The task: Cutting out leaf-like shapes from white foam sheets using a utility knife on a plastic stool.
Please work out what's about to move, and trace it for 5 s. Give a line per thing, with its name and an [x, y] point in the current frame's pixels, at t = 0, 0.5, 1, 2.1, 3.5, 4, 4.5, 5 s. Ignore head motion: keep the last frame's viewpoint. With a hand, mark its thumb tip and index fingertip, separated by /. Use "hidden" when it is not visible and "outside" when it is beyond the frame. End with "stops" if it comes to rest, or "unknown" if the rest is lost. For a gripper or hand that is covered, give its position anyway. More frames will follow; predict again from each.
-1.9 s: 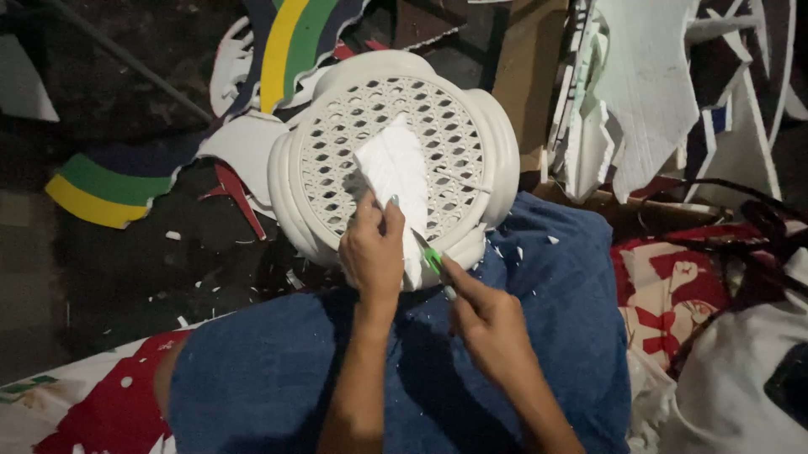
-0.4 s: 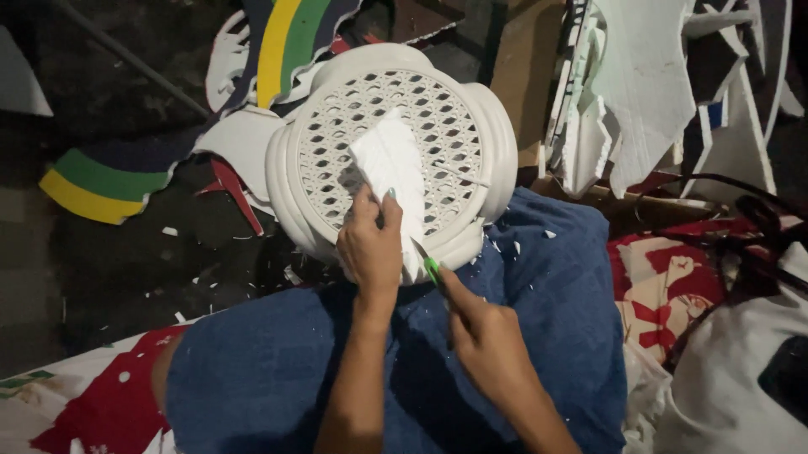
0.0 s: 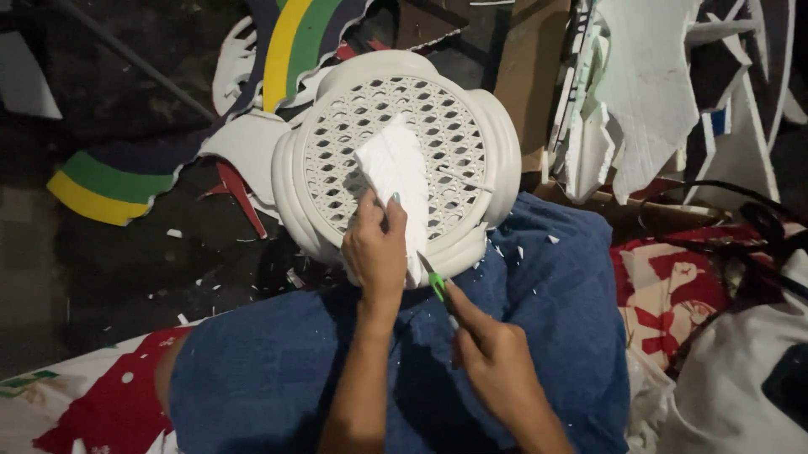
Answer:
white foam leaf cutout: [398, 183] [392, 170] [385, 168] [381, 168] [473, 257] [506, 428] [480, 439] [476, 369]
green utility knife: [438, 286] [434, 265] [437, 271] [442, 289] [573, 315] [598, 445] outside [546, 400]
left hand: [393, 207]/[376, 195] [403, 210]/[364, 191] [398, 207]/[375, 198] [396, 209]/[370, 196] [454, 318]/[445, 316] outside/[415, 453] outside/[381, 451] [433, 438]/[410, 376]
right hand: [469, 340]/[447, 289] [463, 323]/[444, 269] [467, 329]/[447, 276] [468, 345]/[450, 297] [550, 329]/[538, 301] outside outside [496, 420]/[496, 412]

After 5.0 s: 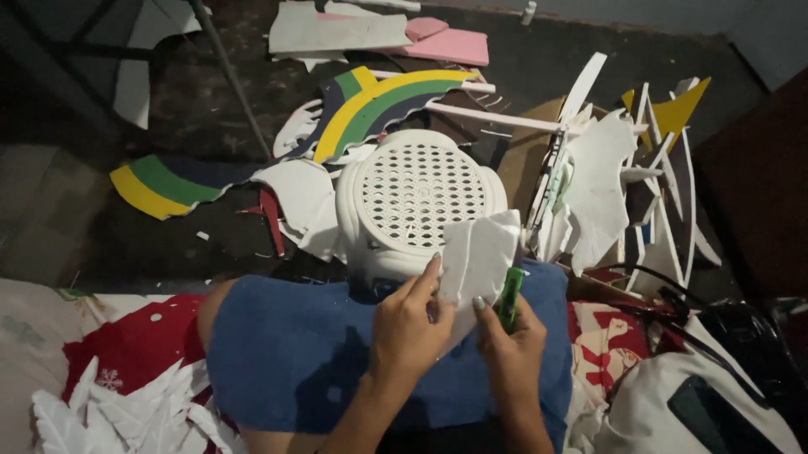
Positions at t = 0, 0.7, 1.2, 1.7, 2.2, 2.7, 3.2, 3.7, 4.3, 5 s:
white foam leaf cutout: [475, 265] [501, 256] [487, 261] [482, 258] [474, 261] [480, 259] [478, 266] [483, 267] [475, 270] [482, 264]
green utility knife: [511, 294] [533, 282] [524, 277] [513, 278] [503, 291] [513, 285] [503, 297] [514, 291] [505, 299] [515, 285]
left hand: [442, 304]/[438, 258] [464, 292]/[461, 265] [403, 267]/[410, 246] [452, 298]/[447, 275] [449, 303]/[440, 281] [451, 302]/[447, 273] [449, 310]/[442, 283] [444, 311]/[440, 283] [446, 318]/[438, 300] [456, 319]/[445, 290]
right hand: [480, 307]/[480, 304] [504, 291]/[505, 302] [498, 285]/[496, 292] [489, 287]/[489, 294] [475, 299]/[475, 294] [483, 293]/[486, 302] [474, 307]/[476, 298] [488, 301]/[491, 310] [473, 307]/[478, 306] [487, 297]/[492, 305]

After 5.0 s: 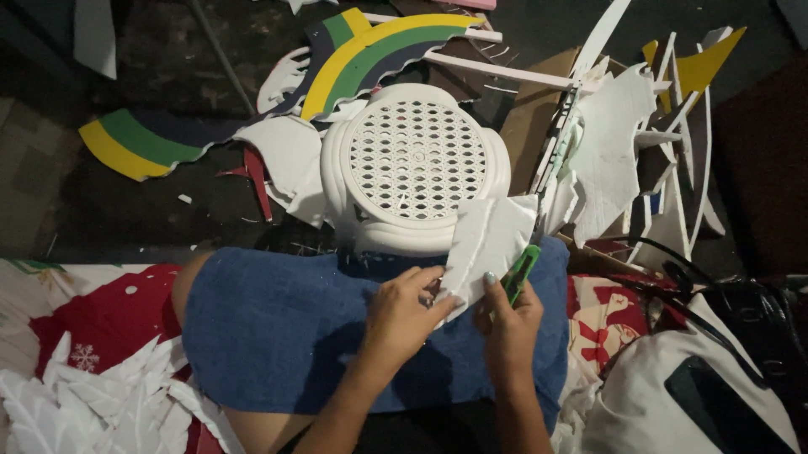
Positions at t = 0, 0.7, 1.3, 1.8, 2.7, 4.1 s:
white foam leaf cutout: [486, 245] [499, 237] [486, 229] [501, 229] [498, 227] [512, 230]
green utility knife: [523, 270] [533, 262] [500, 273] [509, 268] [510, 268] [520, 265]
left hand: [454, 304]/[443, 272] [447, 302]/[448, 275] [445, 297]/[442, 297] [431, 297]/[437, 264] [447, 302]/[448, 280] [444, 297]/[448, 287]
right hand: [491, 281]/[496, 290] [509, 268]/[505, 275] [473, 290]/[475, 296] [482, 283]/[478, 294] [483, 283]/[483, 292] [492, 278]/[490, 287]

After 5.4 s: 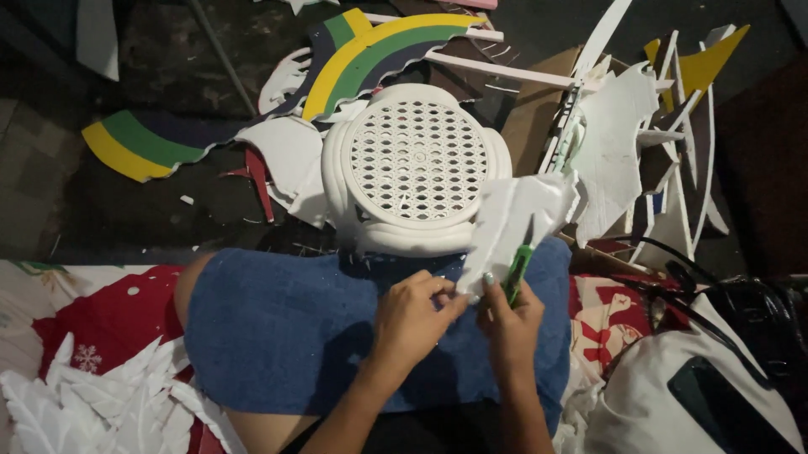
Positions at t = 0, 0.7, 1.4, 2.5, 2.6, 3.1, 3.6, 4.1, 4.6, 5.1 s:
white foam leaf cutout: [508, 228] [519, 232] [518, 228] [378, 223] [395, 187] [408, 185] [412, 200] stops
green utility knife: [518, 269] [530, 267] [528, 268] [562, 302] [541, 302] [529, 292] [485, 196] [441, 155] [435, 148] [440, 160]
left hand: [462, 300]/[452, 298] [424, 283]/[419, 240] [453, 301]/[457, 287] [360, 161]/[370, 142] [379, 117]/[376, 96] [379, 162]/[376, 151] [423, 172]/[416, 145] [420, 156]/[414, 143] stops
right hand: [491, 281]/[488, 291] [501, 278]/[501, 290] [499, 282]/[497, 286] [535, 309]/[529, 301] [518, 312]/[511, 304] [520, 312]/[519, 294] [485, 217]/[483, 196] [446, 179]/[443, 153] [432, 177]/[436, 154] [447, 189]/[445, 168]

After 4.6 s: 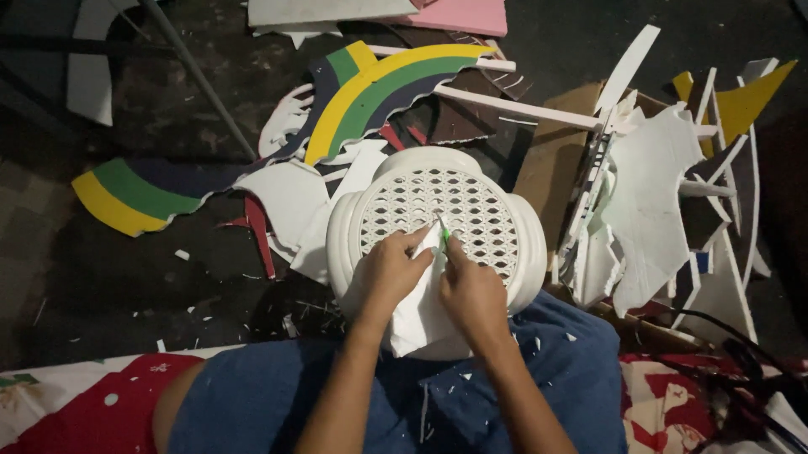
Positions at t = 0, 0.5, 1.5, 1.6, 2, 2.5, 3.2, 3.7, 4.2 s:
white foam leaf cutout: [420, 300] [426, 297] [443, 308] [447, 315] [462, 341] [452, 318] [428, 293] [429, 288] [441, 291]
green utility knife: [447, 238] [454, 254] [515, 271] [513, 267] [521, 247] [535, 242] [485, 317] [493, 320] [490, 328]
left hand: [431, 254]/[425, 233] [430, 253]/[428, 229] [448, 264]/[447, 227] [454, 276]/[455, 235] [478, 299]/[476, 260] [440, 302]/[440, 269] [416, 300]/[400, 272] [426, 286]/[402, 265] [434, 283]/[407, 254]
right hand: [446, 276]/[448, 242] [464, 293]/[460, 261] [514, 301]/[509, 284] [509, 299]/[508, 277] [497, 259]/[498, 262] [520, 237]/[521, 238] [484, 341]/[481, 316] [493, 349]/[485, 327] [497, 351]/[485, 347]

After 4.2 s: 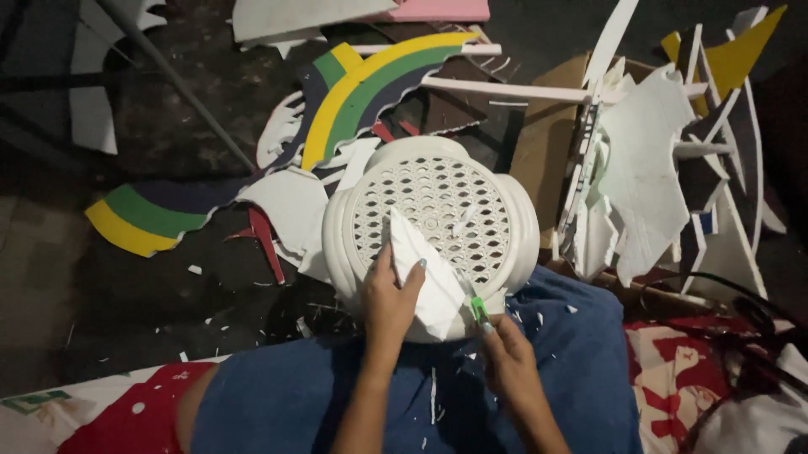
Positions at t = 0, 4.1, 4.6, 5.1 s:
white foam leaf cutout: [427, 277] [454, 200] stops
blue towel: [423, 385] [423, 385] [423, 385] [448, 379]
white plastic stool: [429, 230] [453, 211] [437, 176] [437, 176]
left hand: [419, 270]/[392, 245] [431, 345]/[406, 280] [416, 304]/[373, 246] [231, 392]/[224, 393]

